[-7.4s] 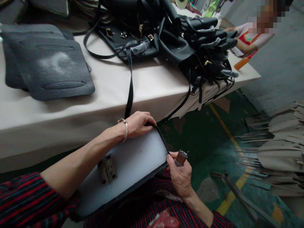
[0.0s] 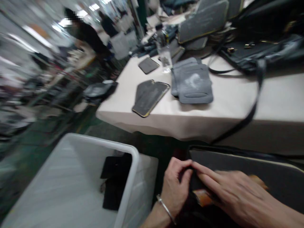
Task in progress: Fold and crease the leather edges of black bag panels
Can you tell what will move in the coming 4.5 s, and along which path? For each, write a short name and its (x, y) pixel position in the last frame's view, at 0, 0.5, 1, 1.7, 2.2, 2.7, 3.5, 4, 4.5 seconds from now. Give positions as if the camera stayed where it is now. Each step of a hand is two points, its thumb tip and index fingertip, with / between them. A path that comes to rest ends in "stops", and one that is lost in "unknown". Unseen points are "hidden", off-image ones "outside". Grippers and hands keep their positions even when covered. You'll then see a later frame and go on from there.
wooden creasing tool with tape: (228, 191) (290, 212) outside outside outside outside outside (282, 161) (286, 170)
black stiffener panel with yellow glued edge: (247, 177) (245, 182) (243, 185) (241, 182) (243, 182) (237, 183) (231, 180) (240, 186) (240, 187)

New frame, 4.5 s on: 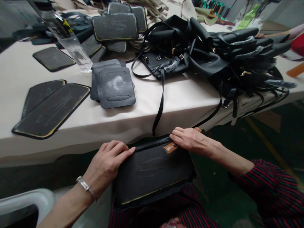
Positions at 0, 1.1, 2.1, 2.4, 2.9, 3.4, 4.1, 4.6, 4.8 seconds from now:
wooden creasing tool with tape: (177, 144) (181, 151) (191, 197) (179, 188) (197, 189) (190, 182) (206, 182) (196, 168) (191, 159)
black stiffener panel with yellow glued edge: (154, 172) (158, 167) (152, 167) (151, 168) (149, 167) (148, 169) (151, 174) (148, 170) (150, 170)
left hand: (122, 156)/(136, 150) (157, 157)/(161, 143) (132, 214)/(137, 206) (138, 198)/(136, 199) (152, 217)/(164, 198) (170, 203)/(175, 187) (195, 181)/(194, 179) (188, 174)/(185, 168) (185, 174)/(186, 167)
right hand: (174, 140)/(173, 141) (182, 145)/(173, 141) (181, 197)/(181, 195) (177, 183)/(178, 190) (191, 185)/(196, 188) (192, 179)/(189, 182) (206, 163)/(204, 168) (194, 150)/(195, 155) (190, 140)/(193, 146)

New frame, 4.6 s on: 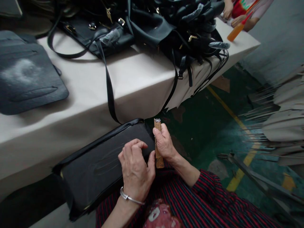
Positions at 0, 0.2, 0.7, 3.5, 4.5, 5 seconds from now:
wooden creasing tool with tape: (159, 143) (154, 136) (181, 127) (99, 119) (55, 176) (59, 183)
black stiffener panel with yellow glued edge: (105, 166) (106, 165) (110, 165) (115, 162) (112, 161) (101, 173)
left hand: (150, 152)/(146, 148) (147, 153)/(145, 146) (155, 148)/(147, 142) (47, 173)/(46, 168) (37, 186)/(53, 185) (24, 194)/(51, 187)
right hand: (154, 128)/(157, 132) (149, 119)/(154, 124) (182, 123)/(176, 125) (104, 122)/(107, 122) (58, 176)/(55, 167) (71, 174)/(69, 171)

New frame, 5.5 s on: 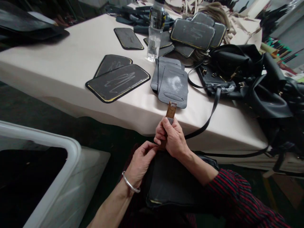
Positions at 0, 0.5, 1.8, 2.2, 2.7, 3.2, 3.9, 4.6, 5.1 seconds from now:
wooden creasing tool with tape: (168, 123) (164, 123) (176, 132) (182, 196) (144, 204) (164, 192) (166, 195) (166, 194) (172, 208)
black stiffener panel with yellow glued edge: (180, 182) (180, 181) (181, 187) (186, 179) (188, 179) (191, 178) (186, 177) (188, 175) (181, 179)
left hand: (159, 147)/(159, 149) (157, 152)/(159, 150) (165, 154)/(159, 146) (148, 198)/(146, 181) (147, 198)/(142, 184) (151, 199)/(152, 190) (148, 202)/(152, 190) (152, 190)/(145, 187) (155, 197)/(143, 189)
right hand: (163, 117)/(167, 124) (159, 122)/(161, 127) (171, 134)/(170, 139) (182, 224)/(180, 220) (144, 221)/outside (162, 204)/(155, 221) (155, 198)/(151, 215) (153, 193)/(148, 208) (169, 221)/outside

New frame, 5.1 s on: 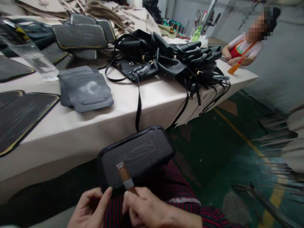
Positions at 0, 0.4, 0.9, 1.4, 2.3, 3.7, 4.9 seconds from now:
wooden creasing tool with tape: (128, 184) (151, 174) (125, 190) (132, 188) (184, 151) (144, 103) (158, 99)
black stiffener panel with yellow glued edge: (137, 157) (136, 155) (127, 159) (135, 155) (138, 153) (132, 139) (132, 139)
dark leather base panel with slots: (92, 91) (92, 91) (92, 91) (92, 91) (92, 91) (83, 77) (114, 137)
left hand: (112, 189)/(103, 192) (105, 189)/(100, 193) (106, 189)/(99, 193) (110, 205)/(112, 194) (152, 166)/(137, 151) (80, 82)/(83, 85) (81, 130)/(81, 125)
right hand: (125, 194)/(123, 211) (140, 171)/(145, 183) (104, 183)/(118, 194) (120, 197)/(120, 197) (176, 153)/(178, 148) (138, 105)/(140, 110) (149, 90)/(145, 100)

